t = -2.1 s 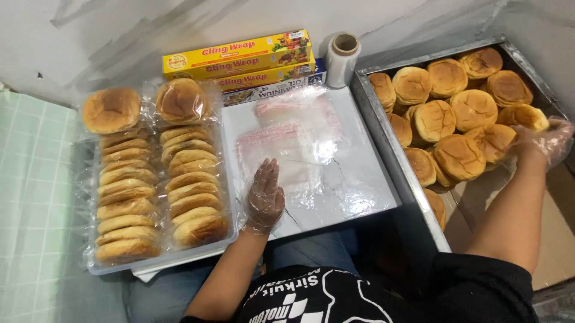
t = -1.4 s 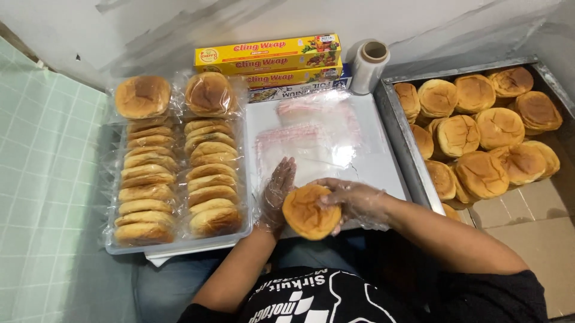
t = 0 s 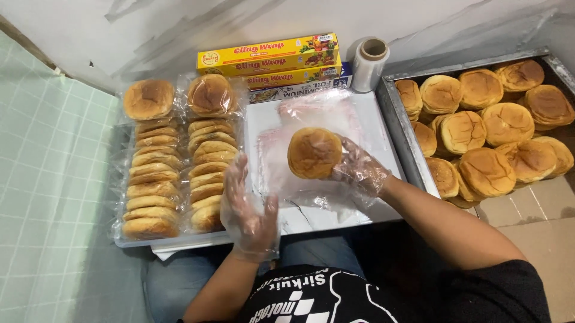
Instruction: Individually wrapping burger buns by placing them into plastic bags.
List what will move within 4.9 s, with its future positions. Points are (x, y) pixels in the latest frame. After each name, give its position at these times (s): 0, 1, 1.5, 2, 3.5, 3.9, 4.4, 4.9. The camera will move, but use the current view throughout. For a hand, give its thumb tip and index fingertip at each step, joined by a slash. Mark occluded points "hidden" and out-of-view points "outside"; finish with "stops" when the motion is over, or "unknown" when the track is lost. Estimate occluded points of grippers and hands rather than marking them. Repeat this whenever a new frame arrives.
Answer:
golden burger bun: (314, 153) (290, 190) (278, 180) (311, 192) (298, 175) stops
clear plastic bag: (289, 167) (289, 167) (289, 167) (289, 167) (301, 181) (300, 182) (302, 177) (300, 175)
left hand: (277, 194)/(240, 166) (283, 189)/(284, 179) (270, 184)/(282, 171) (276, 195)/(274, 173) (294, 209)/(295, 206) (293, 204)/(289, 207) (281, 190)/(278, 194) (283, 189)/(284, 180)
right hand: (323, 171)/(316, 138) (315, 197)/(314, 165) (319, 198)/(307, 162) (338, 157)/(318, 153) (332, 183)/(327, 185) (332, 184)/(333, 179) (331, 173)/(335, 179) (329, 168)/(336, 173)

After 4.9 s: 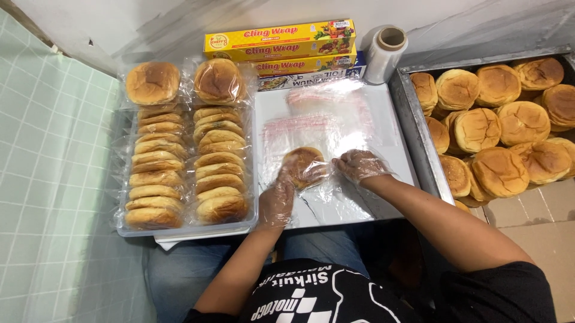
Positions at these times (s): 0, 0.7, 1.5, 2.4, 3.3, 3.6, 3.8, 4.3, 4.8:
golden burger bun: (305, 167) (302, 167) (302, 163) (305, 177) (310, 198) (305, 193) (296, 183) (287, 181) (310, 197)
clear plastic bag: (307, 169) (303, 168) (302, 166) (306, 182) (310, 198) (306, 193) (297, 182) (289, 182) (310, 196)
left hand: (290, 182)/(291, 173) (288, 187)/(297, 177) (293, 174)/(275, 153) (310, 183)/(302, 170) (317, 204)/(310, 198) (313, 198)/(307, 193) (306, 186)/(299, 180) (296, 183)/(288, 177) (313, 205)/(307, 194)
right hand: (336, 162)/(342, 167) (317, 176)/(312, 172) (314, 179)/(308, 156) (328, 172)/(314, 163) (332, 168)/(333, 171) (339, 151)/(344, 145) (324, 194)/(323, 179) (331, 211)/(326, 190) (331, 172)/(330, 171)

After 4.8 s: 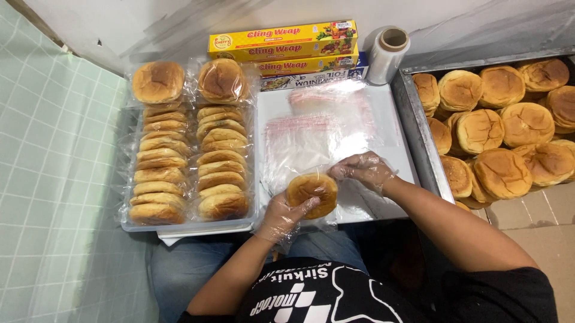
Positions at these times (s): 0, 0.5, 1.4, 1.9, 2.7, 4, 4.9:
golden burger bun: (312, 195) (312, 198) (315, 199) (303, 189) (289, 184) (320, 209) (320, 215)
clear plastic bag: (312, 194) (312, 197) (315, 197) (303, 187) (289, 183) (320, 207) (320, 215)
left hand: (315, 202)/(309, 192) (317, 204)/(310, 195) (319, 206)/(314, 197) (310, 194)/(303, 185) (296, 186)/(285, 174) (325, 217)/(316, 208) (326, 223)/(317, 214)
right hand: (333, 171)/(332, 170) (346, 150)/(340, 146) (329, 166)/(318, 176) (328, 189)/(319, 180) (322, 208)/(326, 210) (330, 193)/(321, 178) (331, 175)/(324, 173)

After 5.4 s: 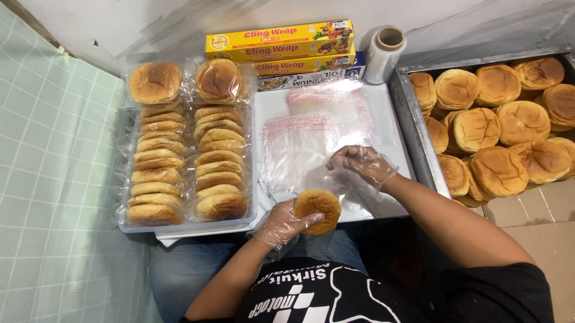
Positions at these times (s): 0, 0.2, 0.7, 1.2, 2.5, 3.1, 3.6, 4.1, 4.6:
golden burger bun: (316, 212) (322, 216) (325, 220) (320, 207) (276, 184) (279, 182) (283, 183) (280, 183) (315, 200)
clear plastic bag: (316, 211) (322, 214) (325, 219) (320, 207) (276, 183) (279, 181) (283, 182) (281, 181) (315, 200)
left hand: (322, 218)/(314, 209) (326, 224)/(320, 212) (328, 227)/(321, 218) (325, 216)/(315, 207) (283, 184)/(274, 174) (277, 186)/(273, 172) (285, 186)/(282, 175) (281, 183)/(278, 172) (317, 205)/(311, 193)
right hand: (336, 164)/(329, 162) (323, 200)/(310, 180) (326, 185)/(316, 172) (339, 158)/(329, 153) (312, 226)/(311, 220) (323, 183)/(322, 186) (319, 192)/(323, 196) (328, 190)/(336, 196) (329, 168)/(327, 174)

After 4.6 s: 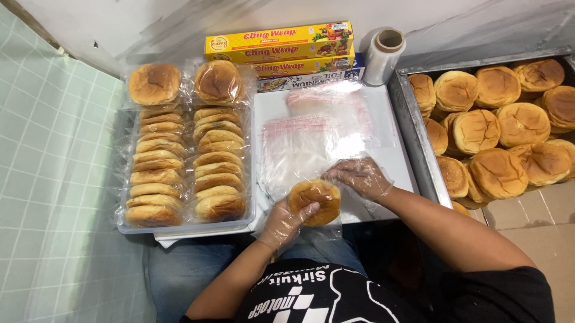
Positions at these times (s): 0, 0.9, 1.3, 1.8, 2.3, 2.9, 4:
golden burger bun: (314, 202) (309, 199) (313, 200) (329, 218) (292, 182) (301, 194) (139, 71)
clear plastic bag: (314, 202) (309, 199) (313, 200) (328, 216) (292, 181) (301, 192) (145, 72)
left hand: (316, 207)/(311, 195) (310, 204)/(305, 193) (315, 204)/(309, 196) (332, 226)/(324, 216) (300, 179)/(294, 172) (295, 198)/(284, 179) (135, 75)/(105, 67)
right hand: (328, 170)/(327, 176) (335, 166)/(326, 157) (333, 168)/(335, 164) (323, 196)/(323, 191) (336, 188)/(317, 154) (325, 200)/(316, 188) (337, 165)/(324, 168)

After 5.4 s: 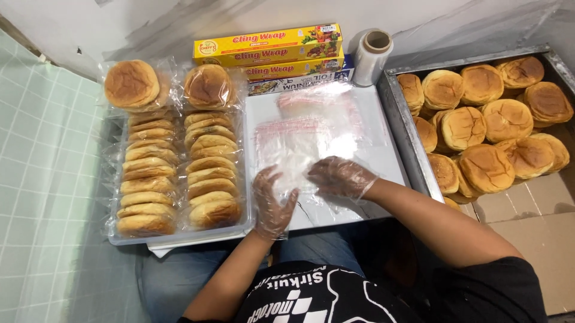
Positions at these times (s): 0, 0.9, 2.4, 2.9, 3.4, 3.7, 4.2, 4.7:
left hand: (298, 187)/(284, 175) (277, 176)/(271, 162) (284, 186)/(276, 161) (281, 180)/(274, 159) (279, 188)/(257, 155) (289, 196)/(262, 154) (286, 195)/(256, 157) (283, 197)/(258, 156)
right hand: (314, 184)/(308, 178) (317, 175)/(314, 171) (313, 196)/(306, 191) (318, 161)/(320, 134) (313, 203)/(304, 186) (317, 197)/(305, 185) (316, 186)/(305, 181) (311, 173)/(306, 169)

